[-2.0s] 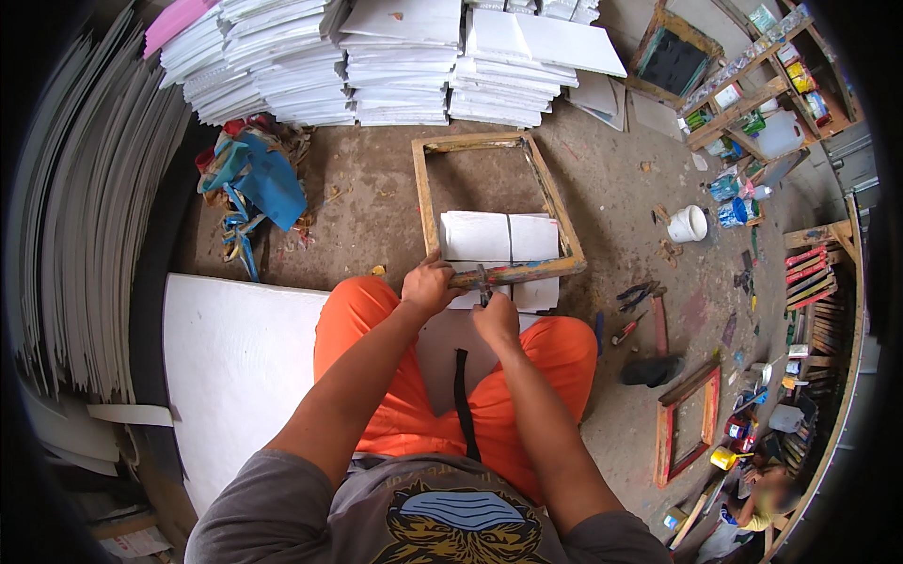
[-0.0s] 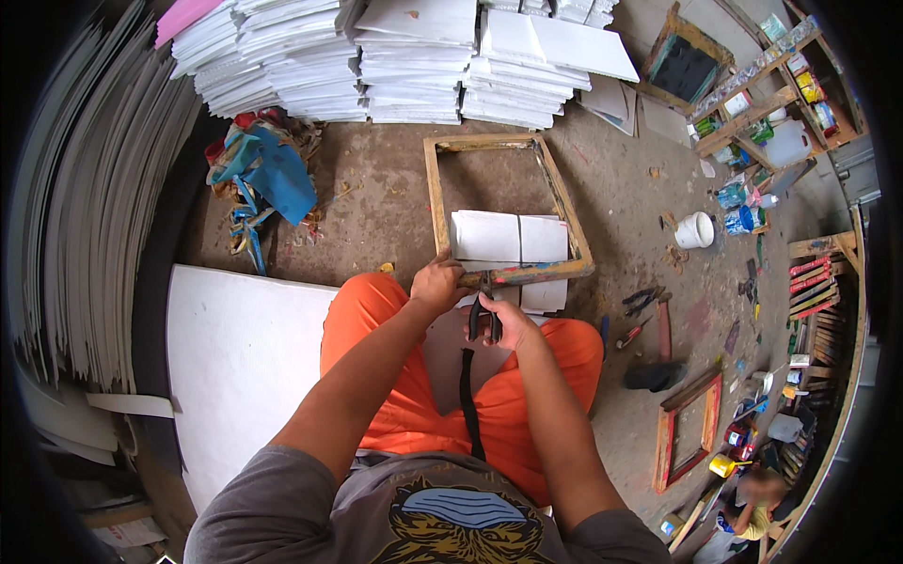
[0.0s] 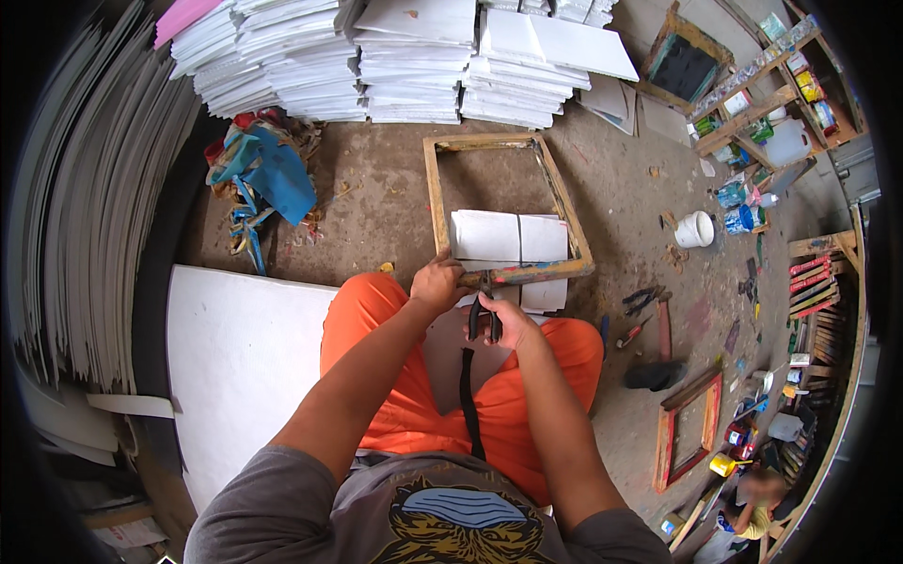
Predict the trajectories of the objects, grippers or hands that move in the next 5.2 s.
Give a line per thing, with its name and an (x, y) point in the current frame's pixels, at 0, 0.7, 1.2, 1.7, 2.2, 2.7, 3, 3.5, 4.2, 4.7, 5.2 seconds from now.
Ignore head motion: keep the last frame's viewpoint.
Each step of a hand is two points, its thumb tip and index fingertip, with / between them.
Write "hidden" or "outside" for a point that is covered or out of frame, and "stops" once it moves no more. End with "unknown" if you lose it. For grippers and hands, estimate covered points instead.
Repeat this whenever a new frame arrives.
black-handled pliers: (485, 306) (486, 300) (484, 301) (478, 301) (485, 294) (488, 307) (538, 211) (512, 318) (493, 309) (511, 301) (497, 312)
right hand: (481, 292)/(465, 312) (472, 303)/(476, 310) (481, 290)/(470, 308) (469, 297)/(468, 308) (478, 303)/(487, 311) (480, 304)/(480, 311) (532, 202)/(525, 218) (511, 305)/(503, 321) (484, 309)/(495, 318) (495, 299)/(509, 310) (487, 302)/(489, 323)

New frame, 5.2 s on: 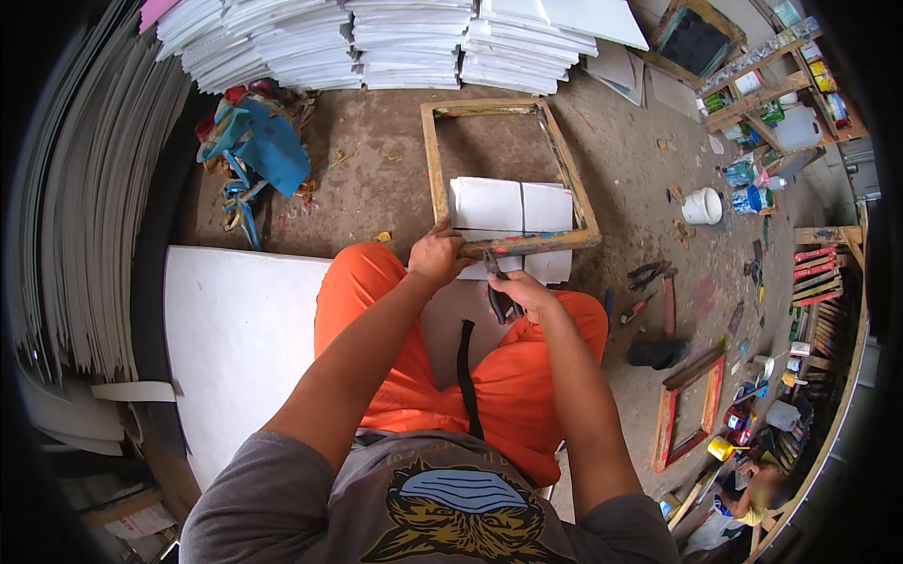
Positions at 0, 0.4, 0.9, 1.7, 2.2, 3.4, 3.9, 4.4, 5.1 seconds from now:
black-handled pliers: (498, 283) (501, 282) (503, 277) (498, 281) (481, 283) (478, 280) (480, 275) (552, 256) (498, 285)
right hand: (489, 273)/(490, 295) (489, 279)/(496, 292) (492, 274)/(501, 285) (490, 264)/(486, 287) (485, 265)/(463, 284) (472, 263)/(463, 280) (469, 273)/(473, 283) (555, 238)/(537, 248) (489, 276)/(487, 288)

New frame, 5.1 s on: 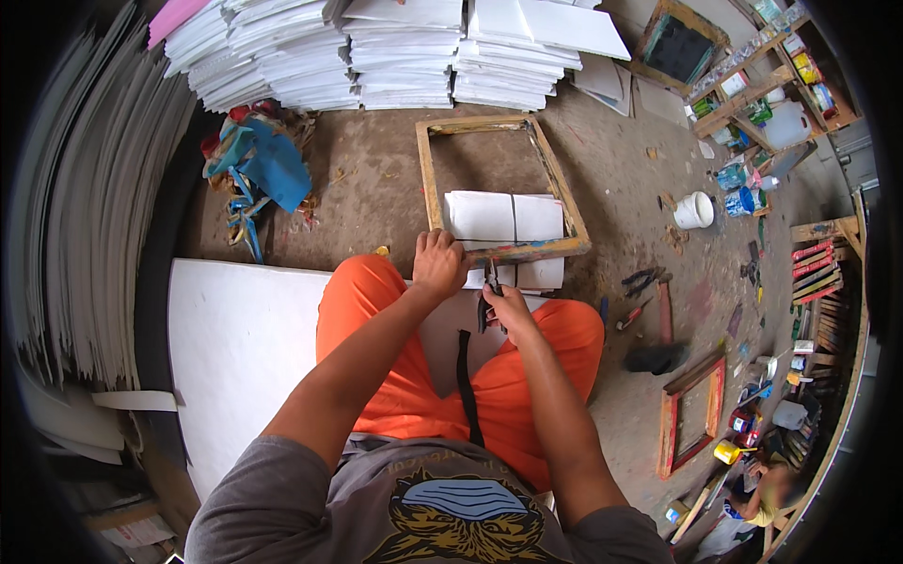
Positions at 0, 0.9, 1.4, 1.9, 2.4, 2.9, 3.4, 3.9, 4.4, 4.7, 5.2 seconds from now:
black-handled pliers: (492, 295) (476, 291) (468, 296) (472, 289) (477, 291) (477, 293) (472, 290) (469, 284) (470, 283) (472, 277) (532, 287)
left hand: (471, 260)/(460, 254) (455, 256)/(450, 250) (461, 246)/(446, 243) (459, 258)/(454, 255) (460, 272)/(463, 260) (457, 272)/(462, 260) (458, 273)/(461, 262) (454, 273)/(459, 262) (453, 272)/(454, 251) (454, 274)/(453, 253) (462, 272)/(460, 253)
right hand: (483, 286)/(481, 298) (468, 289)/(471, 307) (460, 291)/(459, 304) (467, 285)/(465, 299) (470, 286)/(469, 299) (469, 281)/(467, 298) (472, 273)/(459, 294) (471, 266)/(452, 288) (454, 284)/(460, 292) (461, 288)/(474, 293) (530, 274)/(519, 288)

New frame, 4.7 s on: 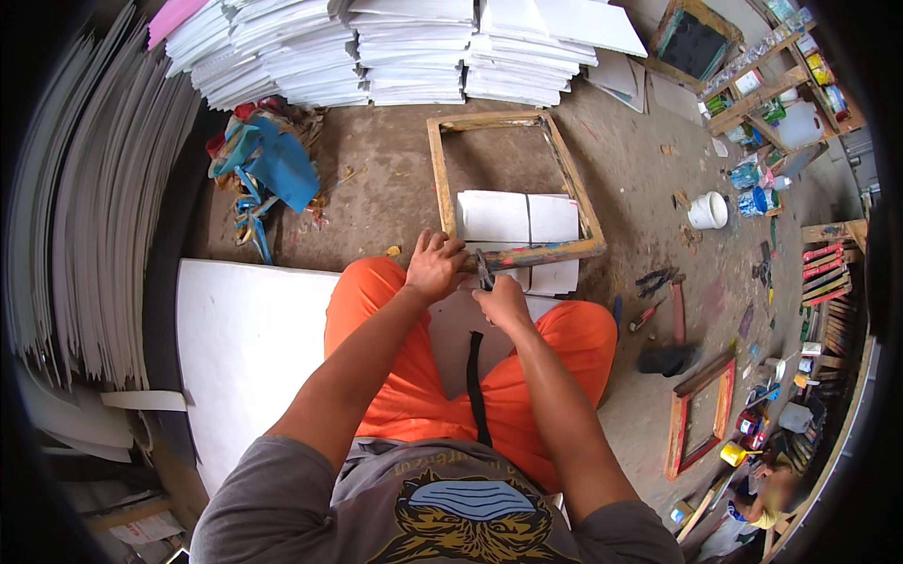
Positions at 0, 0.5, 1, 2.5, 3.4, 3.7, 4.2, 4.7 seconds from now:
black-handled pliers: (485, 278) (546, 289) (514, 307) (483, 296) (446, 281) (453, 284) (472, 287) (483, 300)
left hand: (466, 275)/(465, 254) (475, 273)/(472, 254) (485, 266)/(478, 257) (493, 267)/(465, 263) (449, 259)/(441, 267) (456, 261)/(446, 269) (473, 261)/(464, 275) (479, 266)/(469, 275)
right hand: (474, 290)/(487, 295) (544, 275)/(532, 289) (508, 299)/(501, 312) (474, 297)/(473, 304) (459, 347)/(453, 341) (477, 327)/(477, 324) (517, 288)/(529, 275) (478, 303)/(475, 303)

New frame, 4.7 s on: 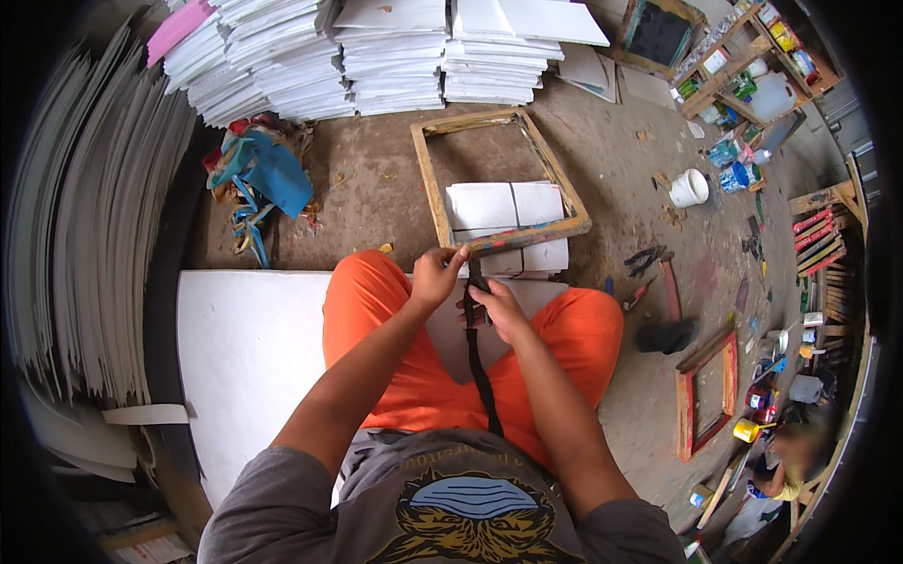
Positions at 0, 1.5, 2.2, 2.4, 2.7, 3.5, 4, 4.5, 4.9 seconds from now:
left hand: (468, 252)/(460, 263) (448, 243)/(445, 238) (448, 251)/(451, 244) (447, 257)/(451, 244) (450, 268)/(452, 243) (460, 269)/(443, 230) stops
right hand: (470, 288)/(468, 289) (472, 278)/(465, 287) (467, 268)/(471, 277) (457, 272)/(462, 280) (462, 273)/(464, 281) (477, 280)/(474, 291) (472, 278)/(485, 296) (479, 263)/(460, 283) (471, 261)/(455, 280)

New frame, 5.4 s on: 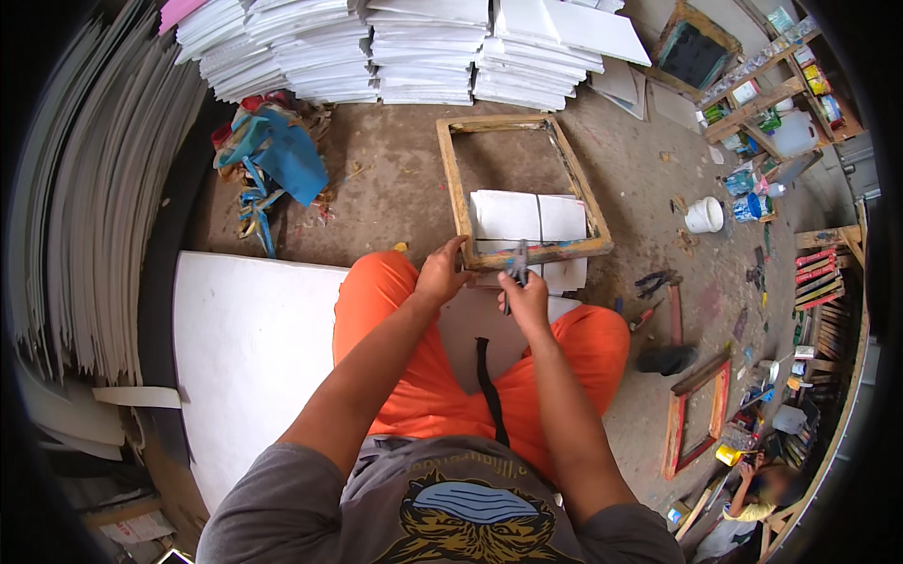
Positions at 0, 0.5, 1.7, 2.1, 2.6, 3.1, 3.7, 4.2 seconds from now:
black-handled pliers: (516, 274) (497, 299) (488, 279) (540, 287) (491, 297) (503, 294) (507, 297) (485, 290)
left hand: (474, 276)/(465, 236) (476, 274)/(462, 234) (473, 275)/(462, 237) (463, 242)/(461, 241) (461, 235)/(467, 250) stops
right hand: (506, 274)/(509, 282) (496, 293)/(491, 300) (479, 292)/(486, 292) (537, 273)/(527, 284) (484, 295)/(491, 308) (491, 287)/(512, 302) (494, 281)/(491, 301) (488, 277)/(470, 290)

